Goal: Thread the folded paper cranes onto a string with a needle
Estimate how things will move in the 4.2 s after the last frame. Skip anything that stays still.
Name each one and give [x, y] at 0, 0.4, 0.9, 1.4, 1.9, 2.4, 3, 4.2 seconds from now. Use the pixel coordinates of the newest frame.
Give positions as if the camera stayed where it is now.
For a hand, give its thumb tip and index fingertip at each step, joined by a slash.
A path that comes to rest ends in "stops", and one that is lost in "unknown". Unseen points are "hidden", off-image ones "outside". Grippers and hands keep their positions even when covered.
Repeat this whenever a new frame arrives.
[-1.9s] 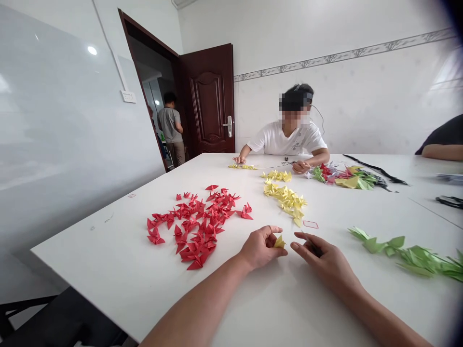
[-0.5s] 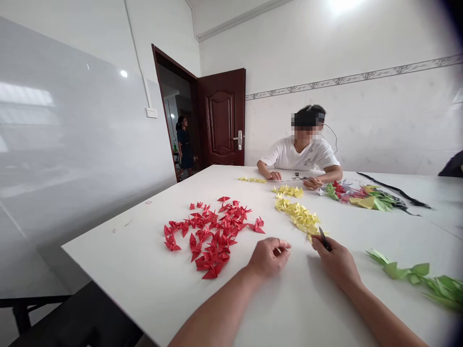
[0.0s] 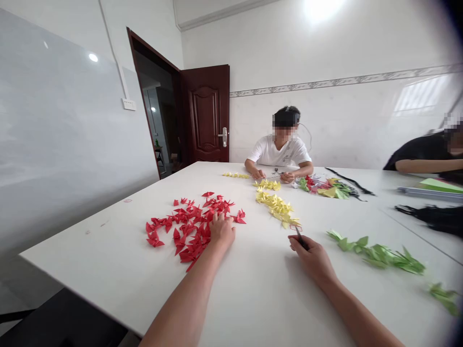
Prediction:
black thread snips: [301, 240] [301, 237] [297, 239] [296, 241] [297, 245] [293, 244] [299, 240] [291, 248]
red paper crane: hidden hidden [245, 221] [268, 238] [280, 241] [277, 245] [274, 232] [277, 237]
right hand: [292, 240]/[290, 242] [291, 236]/[289, 241] [289, 238]/[286, 240] [288, 240]/[285, 235] [286, 242]/[283, 237] [284, 243]/[285, 252] [297, 234]/[287, 233] [284, 244]/[278, 251]

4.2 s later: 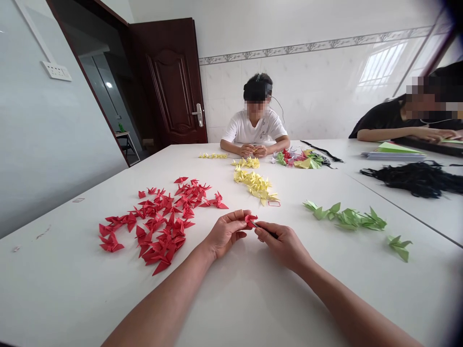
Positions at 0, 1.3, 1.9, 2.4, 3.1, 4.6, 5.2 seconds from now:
black thread snips: [265, 229] [278, 218] [257, 190] [290, 190] [273, 202] [256, 225] [256, 223]
red paper crane: [250, 222] [265, 213] [247, 190] [279, 186] [276, 187] stops
red paper crane: [218, 201] [218, 201] [218, 201] [220, 202] [231, 214] [241, 223] [245, 228]
left hand: [249, 222]/[251, 213] [254, 222]/[252, 219] [255, 227]/[256, 224] [222, 208]/[224, 202] [229, 212]/[229, 199] [239, 221]/[241, 208] [244, 225]/[246, 212]
right hand: [257, 228]/[253, 235] [267, 217]/[267, 222] [249, 192]/[250, 194] [279, 190]/[277, 193] [269, 202]/[266, 205] [249, 226]/[244, 226] [249, 225]/[250, 226]

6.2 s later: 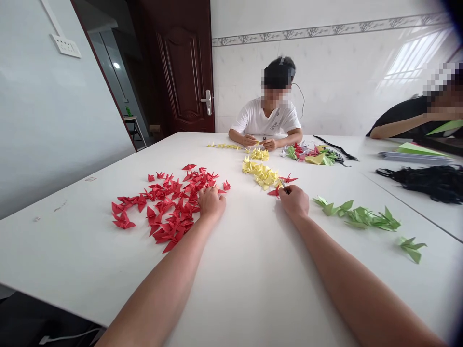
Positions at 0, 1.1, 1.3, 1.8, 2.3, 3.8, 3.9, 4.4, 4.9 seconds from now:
black thread snips: [284, 187] [262, 215] [260, 214] [261, 215] [260, 215] [263, 215] [264, 212] [302, 194] [291, 199]
red paper crane: [275, 192] [293, 187] stops
red paper crane: [218, 192] [243, 209] [244, 210] [244, 211] [245, 211] [248, 210] [251, 210] [292, 197] [292, 190]
left hand: [221, 196]/[221, 189] [244, 210]/[247, 195] [245, 211]/[248, 196] [245, 211]/[249, 197] [246, 212]/[249, 198] [249, 211]/[252, 199] [248, 209]/[250, 198] [225, 192]/[222, 179] [231, 199]/[232, 185]
right hand: [281, 189]/[282, 192] [256, 216]/[252, 213] [255, 215]/[252, 214] [256, 215]/[251, 214] [256, 214]/[251, 214] [255, 215]/[254, 219] [261, 210]/[259, 214] [294, 191]/[291, 197] [283, 197]/[282, 196]

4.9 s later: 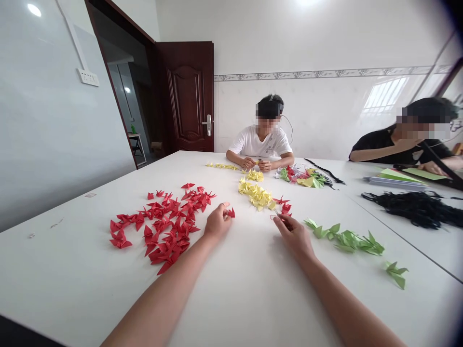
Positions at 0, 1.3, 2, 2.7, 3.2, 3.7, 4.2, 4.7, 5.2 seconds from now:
black thread snips: [285, 222] [263, 245] [290, 217] [279, 223] [279, 220] [274, 222] [269, 224] stops
red paper crane: [230, 213] [246, 237] [286, 213] [295, 213] stops
red paper crane: hidden hidden hidden hidden [205, 206] [248, 214] [247, 215] [251, 217] [252, 217]
left hand: [229, 219]/[230, 206] [243, 238]/[245, 219] [242, 241]/[249, 236] [203, 208]/[211, 205] [210, 206]/[214, 206] [250, 221]/[252, 213] [247, 217]/[246, 211] [251, 221]/[250, 214] [251, 222]/[251, 215]
right hand: [277, 219]/[277, 217] [254, 242]/[252, 244] [280, 209]/[284, 211] [271, 220]/[270, 222] [271, 217]/[269, 220] [265, 219]/[264, 219] [263, 222]/[261, 221] [261, 225]/[255, 225] [261, 224]/[255, 225]

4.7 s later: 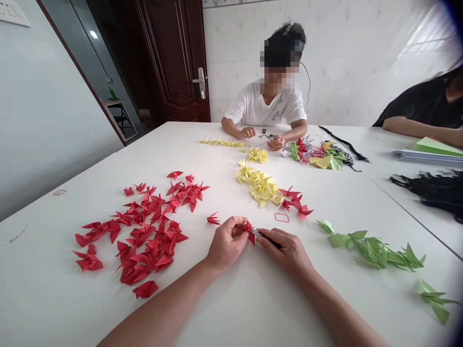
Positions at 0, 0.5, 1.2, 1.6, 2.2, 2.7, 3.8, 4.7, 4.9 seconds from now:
black thread snips: [269, 239] [270, 239] [276, 237] [294, 223] [289, 227] [287, 231] [277, 235] stops
red paper crane: [249, 231] [249, 232] [258, 237] [284, 211] stops
left hand: [248, 233]/[248, 221] [248, 234]/[249, 223] [255, 240]/[256, 227] [245, 236]/[245, 229] [240, 227]/[249, 233] [234, 216]/[256, 224] [255, 231]/[254, 228] [257, 238]/[260, 227] [271, 265]/[275, 234]
right hand: [261, 238]/[254, 233] [261, 237]/[254, 233] [268, 233]/[267, 233] [283, 220]/[281, 219] [277, 223]/[275, 220] [269, 229]/[266, 222] [266, 247]/[264, 212] [263, 241]/[263, 215] [261, 241]/[256, 234]

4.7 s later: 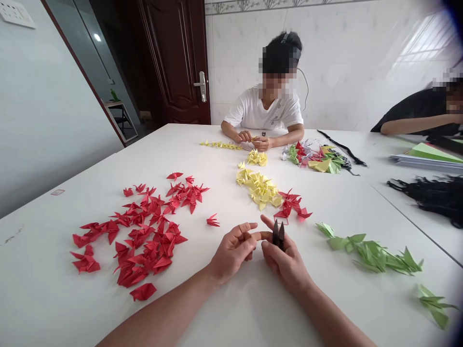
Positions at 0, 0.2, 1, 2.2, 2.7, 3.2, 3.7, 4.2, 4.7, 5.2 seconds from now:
red paper crane: [213, 221] [213, 221] [213, 221] [213, 221] [213, 221] [213, 221] [213, 221] [215, 221] [246, 229] [265, 252]
left hand: [257, 240]/[259, 229] [270, 268]/[275, 236] [267, 276]/[270, 231] [250, 234]/[251, 234] [250, 233]/[251, 234] [251, 234]/[250, 236] [235, 234]/[237, 226] [221, 224]/[224, 216] [254, 232]/[254, 216] [269, 255]/[275, 226]
right hand: [262, 243]/[262, 217] [261, 243]/[256, 236] [266, 242]/[256, 238] [267, 241]/[262, 216] [268, 242]/[263, 216] unknown

